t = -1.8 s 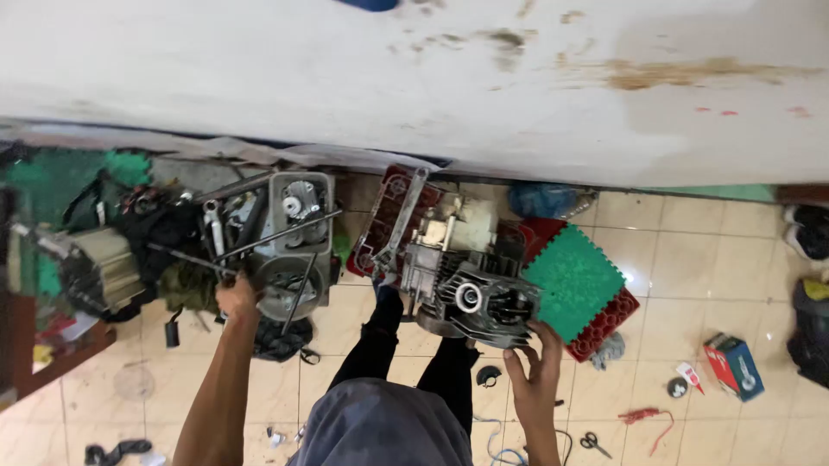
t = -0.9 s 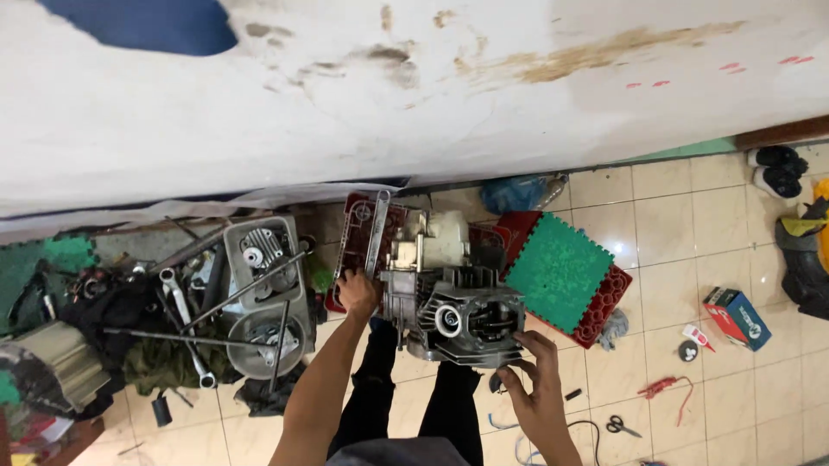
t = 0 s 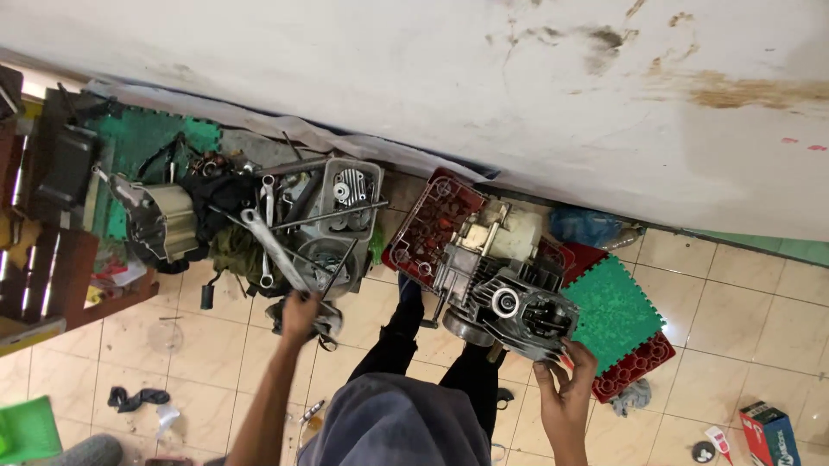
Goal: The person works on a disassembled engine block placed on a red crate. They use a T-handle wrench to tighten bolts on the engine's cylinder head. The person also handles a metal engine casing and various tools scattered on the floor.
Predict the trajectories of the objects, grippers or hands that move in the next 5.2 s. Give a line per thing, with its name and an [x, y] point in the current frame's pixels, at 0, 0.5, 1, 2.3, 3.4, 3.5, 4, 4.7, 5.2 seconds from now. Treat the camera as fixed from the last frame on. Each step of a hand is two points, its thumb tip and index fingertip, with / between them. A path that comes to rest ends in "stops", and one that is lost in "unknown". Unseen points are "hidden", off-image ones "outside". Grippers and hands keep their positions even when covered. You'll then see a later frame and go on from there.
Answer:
large silver adjustable wrench: [282, 261] [276, 248] [283, 237] [318, 252] stops
left hand: [317, 292]/[311, 294] [305, 259]/[305, 269] [312, 256]/[301, 267] [421, 304]/[429, 299] [435, 327]/[431, 337] [448, 332]/[449, 343] [441, 320]/[454, 317] [422, 287]/[430, 286] [443, 267]/[431, 256]
right hand: [539, 363]/[564, 340] [536, 360]/[561, 339] [536, 361]/[561, 339] [533, 354]/[556, 335] [535, 353]/[558, 333] [536, 355]/[557, 335] [518, 364]/[536, 287] [531, 351]/[528, 287] [527, 341]/[529, 282]

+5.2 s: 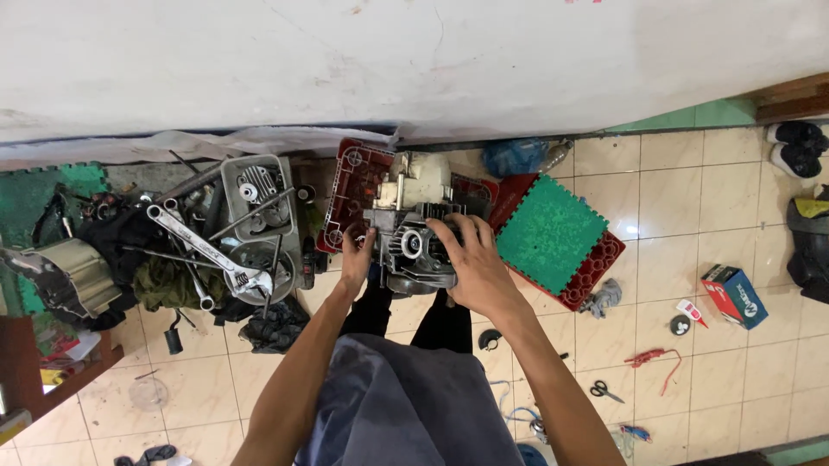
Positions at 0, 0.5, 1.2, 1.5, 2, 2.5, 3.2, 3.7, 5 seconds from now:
left hand: [373, 229]/[362, 221] [333, 264]/[324, 265] [377, 277]/[369, 227] [366, 281]/[369, 234] [346, 278]/[340, 279] [368, 245]/[355, 242] [357, 239]/[357, 237] [369, 246]/[356, 202] [363, 263]/[363, 267]

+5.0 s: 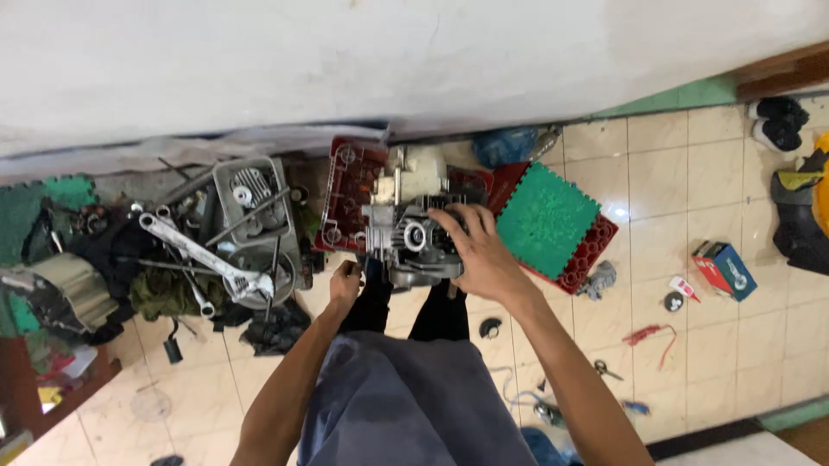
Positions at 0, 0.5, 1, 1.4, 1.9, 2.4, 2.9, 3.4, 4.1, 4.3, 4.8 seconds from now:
grey metal engine block: [417, 220] [415, 218] [417, 217] [416, 216] [416, 216] [417, 217] [423, 212] [429, 217] [414, 229] [414, 234] [401, 231]
left hand: [359, 262]/[360, 266] [381, 267]/[385, 263] [384, 271]/[381, 264] [385, 268]/[379, 261] [375, 266]/[371, 272] [365, 259]/[353, 237] [471, 274]/[476, 214] [439, 263]/[407, 204] [350, 231]/[351, 233] [343, 223]/[351, 219] [354, 195]/[343, 217]
right hand: [455, 280]/[432, 213] [440, 272]/[429, 208] [440, 274]/[429, 210] [441, 275]/[430, 208] [445, 276]/[430, 208] [447, 276]/[430, 210] [459, 297]/[470, 280] [487, 246]/[470, 238] [444, 252]/[447, 248] [462, 237]/[452, 235] [433, 265]/[438, 260]

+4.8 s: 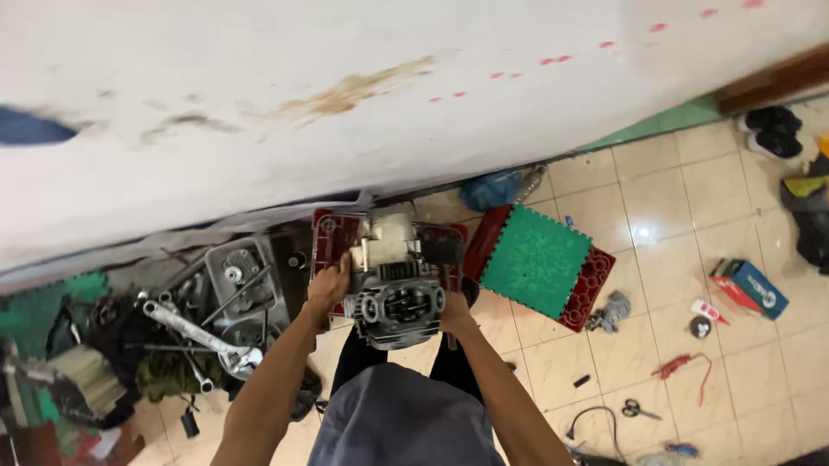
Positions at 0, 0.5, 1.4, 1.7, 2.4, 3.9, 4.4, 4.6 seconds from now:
grey metal engine block: [394, 282] [389, 286] [392, 289] [389, 276] [391, 301] [383, 288] [360, 274] [366, 276]
left hand: [345, 255]/[340, 274] [346, 261]/[336, 283] [347, 254]/[336, 286] [342, 260]/[345, 237] [341, 268]/[332, 281] [331, 279]/[339, 253] [333, 265]/[336, 259] [330, 266]/[335, 260]
right hand: [428, 312]/[433, 307] [441, 322]/[441, 312] [425, 314]/[441, 311] [435, 311]/[443, 305] [442, 332]/[444, 318] [430, 317]/[433, 304] [406, 302]/[420, 293] [407, 302]/[420, 290]

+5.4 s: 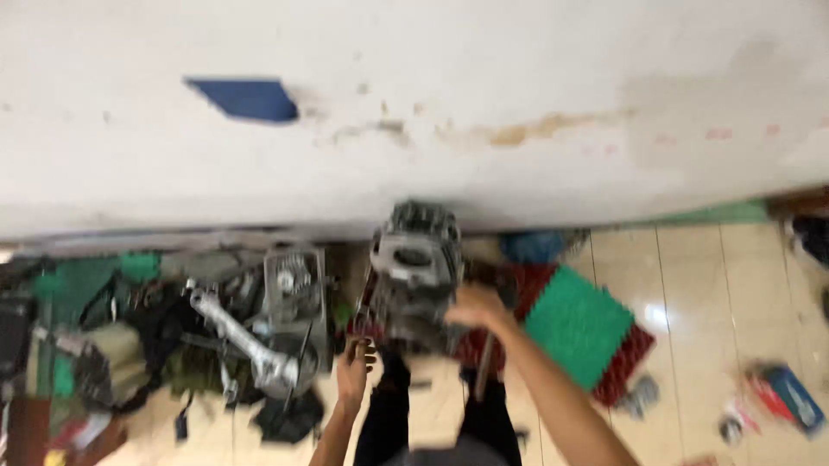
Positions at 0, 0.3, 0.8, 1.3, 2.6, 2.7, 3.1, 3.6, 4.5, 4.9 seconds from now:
large silver adjustable wrench: [242, 339] [242, 339] [242, 339] [242, 339] [227, 334] [227, 337] [206, 353] [222, 353] [232, 327] [229, 330]
grey metal engine block: [417, 281] [406, 278] [407, 281] [400, 273] [410, 276] stops
dark T-handle wrench: [282, 303] [282, 303] [282, 303] [282, 303] [282, 303] [282, 303] [282, 303] [282, 303] [282, 303] [283, 286]
left hand: [363, 336]/[365, 332] [323, 398]/[338, 401] [273, 377]/[271, 377] [283, 373]/[281, 376] [267, 333]/[237, 349] [266, 334]/[233, 350] [251, 332]/[249, 346] [263, 339]/[250, 352] [258, 331]/[247, 333] [293, 288]/[294, 276]
right hand: [449, 331]/[464, 315] [441, 321]/[457, 312] [456, 337]/[464, 300] [447, 321]/[457, 287] [479, 412]/[480, 404] [476, 410]/[476, 403] [473, 418]/[474, 413] [468, 410]/[468, 403] stops

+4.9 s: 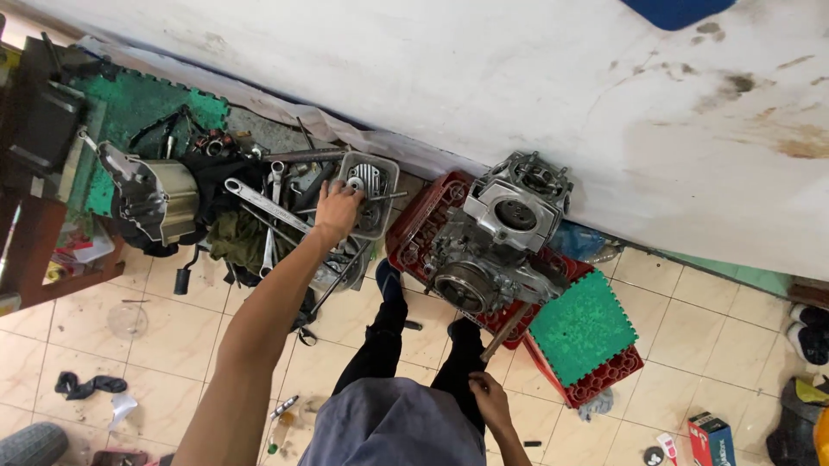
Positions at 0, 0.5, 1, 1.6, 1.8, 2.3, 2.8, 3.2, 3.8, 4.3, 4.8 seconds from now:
dark T-handle wrench: [345, 203] [277, 164] [327, 320] [483, 345] [482, 347] [493, 374] [493, 373] [493, 375] [495, 387] [478, 377] [483, 384]
left hand: [355, 209]/[358, 198] [265, 185]/[266, 173] [293, 258]/[285, 248] [431, 368]/[428, 340] [415, 435]/[407, 393] [401, 445]/[388, 415] [402, 444]/[388, 419] [406, 447]/[381, 425] [394, 439]/[386, 414] [377, 420]/[364, 387] [375, 416]/[354, 379]
right hand: [472, 380]/[472, 374] [468, 383]/[468, 377] [448, 357]/[445, 346] [458, 335]/[442, 342] [459, 328]/[443, 334] [461, 331]/[444, 340] [460, 329]/[443, 339] [460, 330]/[442, 339] [464, 327]/[450, 331] [445, 325]/[433, 324] [444, 325]/[435, 315]

